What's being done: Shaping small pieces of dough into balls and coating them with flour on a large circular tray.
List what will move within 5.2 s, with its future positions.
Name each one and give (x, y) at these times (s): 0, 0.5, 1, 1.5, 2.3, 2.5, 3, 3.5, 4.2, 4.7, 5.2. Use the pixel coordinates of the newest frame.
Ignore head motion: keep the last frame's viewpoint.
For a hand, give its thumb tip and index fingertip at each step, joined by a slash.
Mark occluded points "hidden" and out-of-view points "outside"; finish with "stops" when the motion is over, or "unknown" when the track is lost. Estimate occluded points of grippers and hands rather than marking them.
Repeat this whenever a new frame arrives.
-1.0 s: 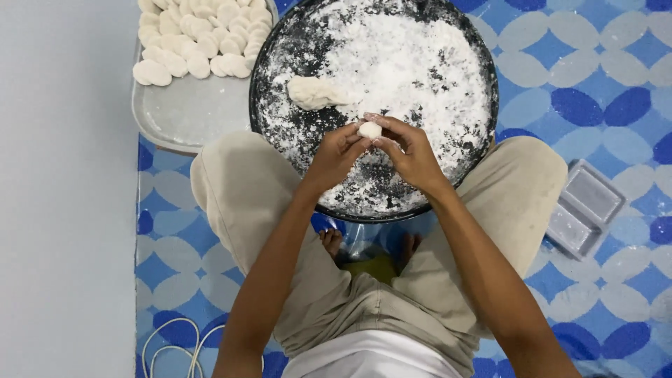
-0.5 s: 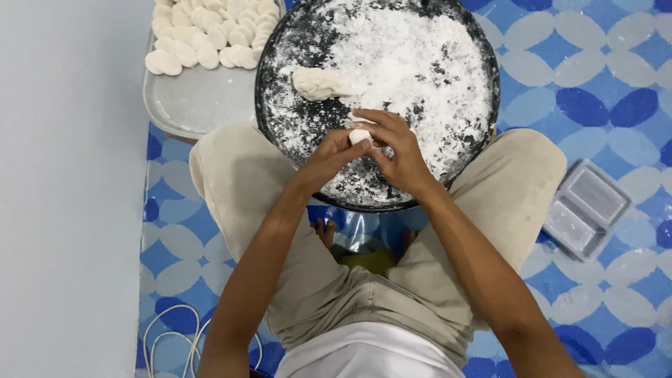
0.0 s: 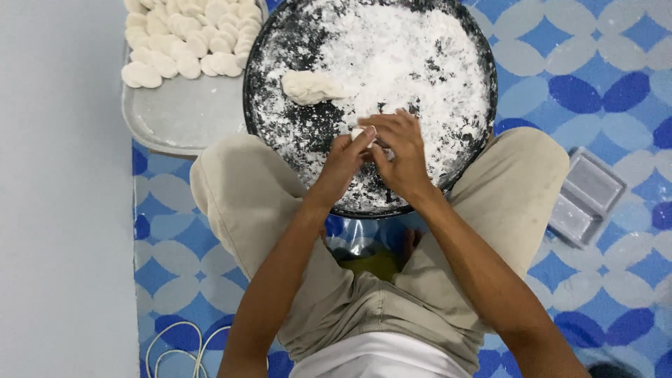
small white dough ball: (361, 135) (357, 132) (370, 123) (362, 131) (361, 126) (356, 131) (364, 132) (369, 132) (365, 141) (367, 133) (356, 126)
left hand: (379, 127)/(383, 144) (377, 133)/(383, 138) (360, 117)/(381, 126) (361, 129)/(369, 133) (375, 129)/(383, 136) (368, 134)/(374, 143) (365, 118)/(378, 121) (368, 126)/(382, 120) (369, 126)/(383, 130) (380, 130)/(364, 120) (354, 121)/(364, 125)
right hand: (366, 139)/(359, 129) (366, 144)/(355, 120) (374, 129)/(367, 109) (369, 138)/(357, 115) (363, 144)/(358, 114) (363, 141)/(353, 116) (356, 141)/(361, 107) (369, 124)/(360, 121) (354, 154)/(357, 126) (365, 135)/(371, 128) (358, 144)/(353, 120)

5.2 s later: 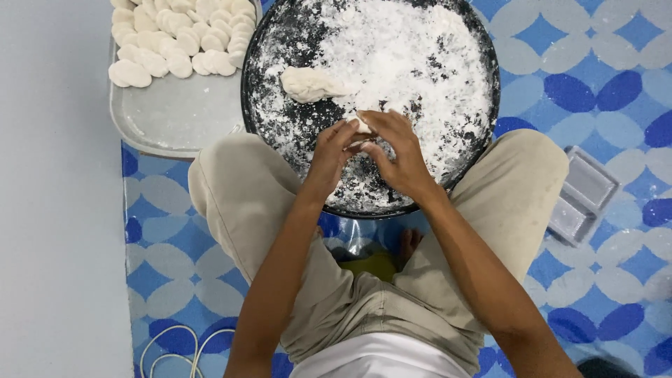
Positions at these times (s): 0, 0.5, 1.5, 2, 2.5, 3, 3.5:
small white dough ball: (360, 125) (364, 131) (368, 133) (372, 129) (361, 135) (372, 134) (374, 141)
left hand: (358, 120)/(368, 124) (375, 124)/(381, 125) (372, 122)/(381, 125) (365, 118)/(392, 135) (375, 123)/(384, 138) (385, 124)/(396, 139) (375, 128)/(389, 135)
right hand: (363, 144)/(358, 119) (365, 144)/(374, 99) (364, 144)/(362, 119) (375, 131)/(367, 123) (360, 149)/(364, 104) (367, 147)/(365, 120) (370, 148)/(361, 125)

